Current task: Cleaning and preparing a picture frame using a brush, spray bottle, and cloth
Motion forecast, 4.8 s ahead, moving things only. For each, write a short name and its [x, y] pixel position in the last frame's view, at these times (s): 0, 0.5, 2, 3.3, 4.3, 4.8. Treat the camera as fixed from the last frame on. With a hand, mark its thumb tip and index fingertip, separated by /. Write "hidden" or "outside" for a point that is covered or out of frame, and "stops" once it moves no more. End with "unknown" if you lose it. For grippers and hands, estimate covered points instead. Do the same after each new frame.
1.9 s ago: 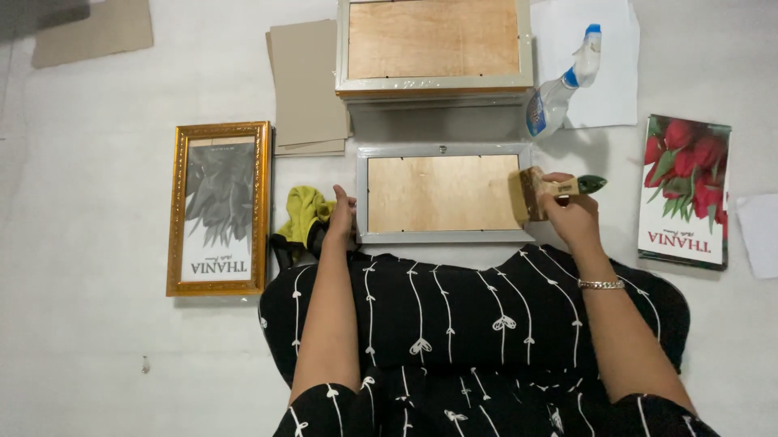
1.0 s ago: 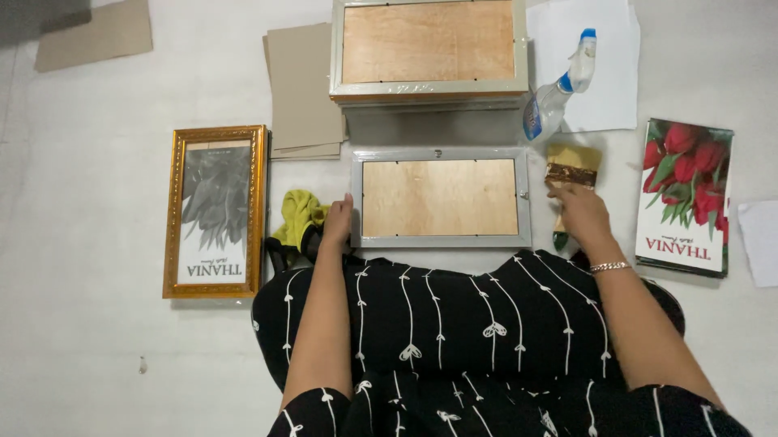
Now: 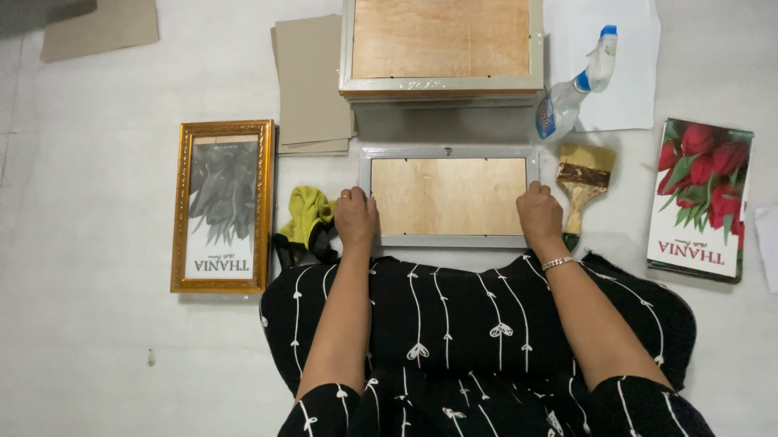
left hand: [373, 200]/[363, 199] [394, 230]/[382, 218] [408, 239]/[408, 240] [383, 214]/[361, 195] [368, 203]/[358, 200] [368, 204]/[359, 200]
right hand: [526, 196]/[533, 195] [530, 197]/[533, 200] [487, 257]/[487, 254] [479, 241]/[490, 224] stops

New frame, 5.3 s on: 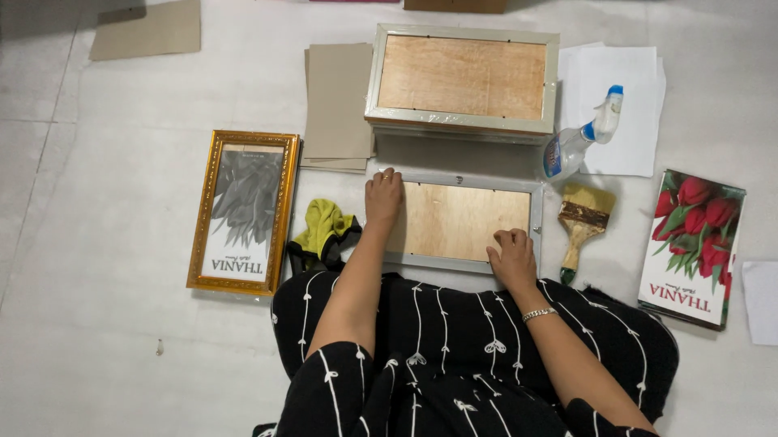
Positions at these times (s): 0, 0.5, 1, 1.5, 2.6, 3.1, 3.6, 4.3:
left hand: [398, 184]/[398, 178] [417, 178]/[418, 178] [420, 178]/[420, 178] [420, 179]/[420, 175] [437, 266]/[422, 222] stops
right hand: [488, 250]/[497, 236] [488, 250]/[498, 238] [488, 249]/[498, 238] [488, 249]/[498, 238] [487, 218]/[493, 198] [496, 200]/[500, 197] [497, 200]/[499, 196] [491, 205]/[497, 196]

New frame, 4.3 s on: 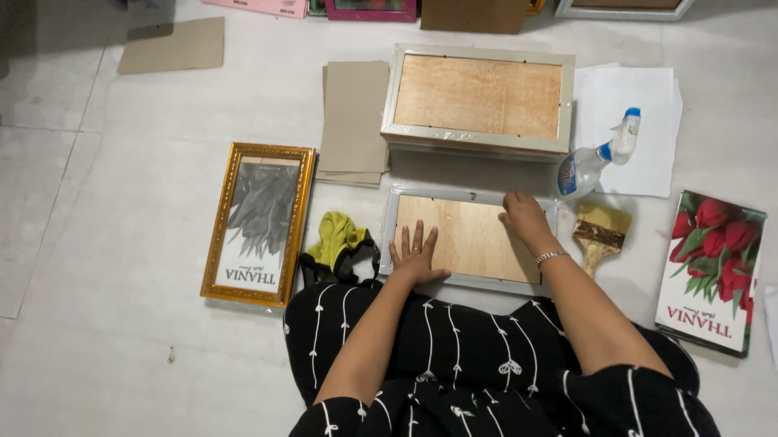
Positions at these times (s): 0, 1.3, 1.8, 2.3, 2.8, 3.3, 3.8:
left hand: [449, 270]/[434, 228] [422, 260]/[399, 229] [423, 252]/[406, 229] [422, 251]/[406, 228] [425, 250]/[403, 230] [429, 257]/[401, 230] [425, 264]/[399, 229]
right hand: [502, 214]/[508, 205] [534, 254]/[537, 248] [520, 259]/[532, 244] [531, 251]/[535, 251] [533, 251]/[539, 254] [537, 250]/[561, 259] [538, 250]/[558, 258]

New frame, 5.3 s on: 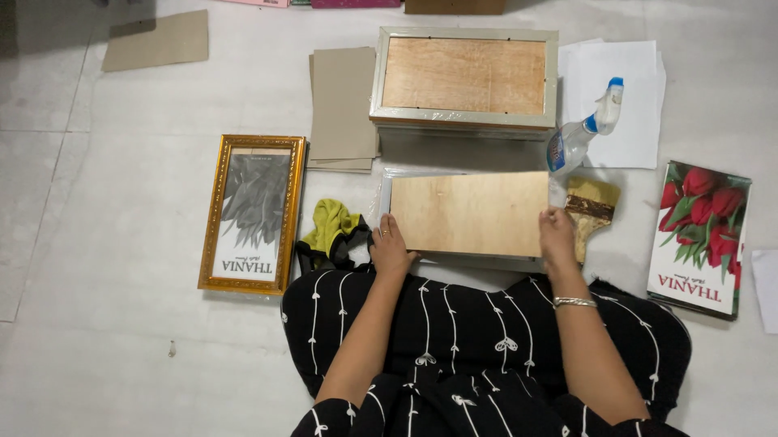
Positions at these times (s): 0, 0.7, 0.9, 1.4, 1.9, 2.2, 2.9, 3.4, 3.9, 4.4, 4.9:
light plywood backing board: [468, 215] [464, 140] [470, 132] [466, 143] stops
clear plastic film: hidden [454, 217] [454, 217] [454, 217] [454, 217] [477, 220] [610, 226] [578, 222] [573, 216] [570, 220] [594, 234]
left hand: [419, 256]/[389, 217] [426, 257]/[385, 217] [427, 258]/[384, 217] [426, 258]/[383, 217] [428, 256]/[414, 221] [436, 250]/[433, 222] [418, 240]/[405, 215] [418, 241]/[405, 218] [415, 239]/[400, 219] [389, 236]/[371, 218] [409, 246]/[389, 215]
right hand: [544, 215]/[539, 213] [537, 147]/[545, 136] [535, 153]/[544, 141] [538, 155]/[552, 148] [454, 248]/[449, 233] [470, 241]/[468, 225] [636, 243]/[646, 220] [545, 242]/[543, 225] [565, 232]/[565, 231] [557, 228]/[559, 220] [511, 244]/[527, 226]

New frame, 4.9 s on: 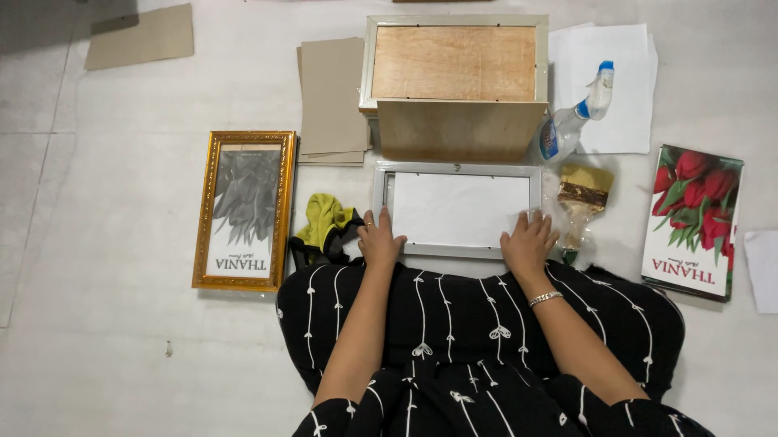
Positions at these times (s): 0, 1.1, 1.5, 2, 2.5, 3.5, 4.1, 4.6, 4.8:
white paper insert sheet: [461, 210] [461, 210] [458, 213] [451, 211] [456, 213] [560, 195] [729, 74] [633, 76] [617, 85]
left hand: [405, 239]/[384, 208] [407, 238]/[387, 208] [405, 230]/[392, 209] [394, 224]/[391, 210] [390, 224]/[389, 213] stops
right hand: [507, 234]/[523, 215] [513, 220]/[528, 206] [492, 236]/[513, 218] [492, 234]/[504, 217] [508, 215]/[521, 210] [636, 224]/[642, 212] [696, 162]/[692, 165] [630, 144]/[633, 137] [626, 145]/[625, 137]

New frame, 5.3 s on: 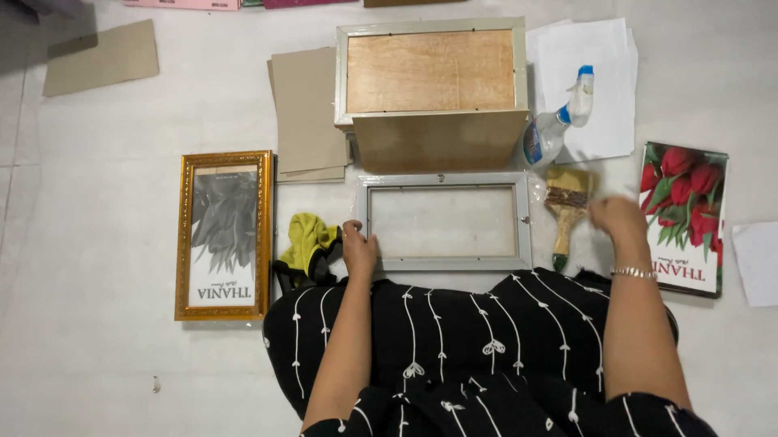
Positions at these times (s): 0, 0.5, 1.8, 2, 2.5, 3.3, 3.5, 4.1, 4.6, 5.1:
wide paintbrush with green-tipped wooden handle: [566, 210] [566, 210] [688, 204] [529, 222] [490, 222] [470, 236] [488, 173] [462, 171] [443, 198] [424, 212]
right hand: [595, 201]/[598, 220] [569, 251]/[579, 249] [724, 202]/[722, 196] [543, 206]/[548, 201] [484, 226]/[486, 207] [464, 240]/[460, 230] [477, 187]/[484, 180] [458, 178]/[455, 164] [433, 199]/[439, 191] [417, 213]/[421, 203]

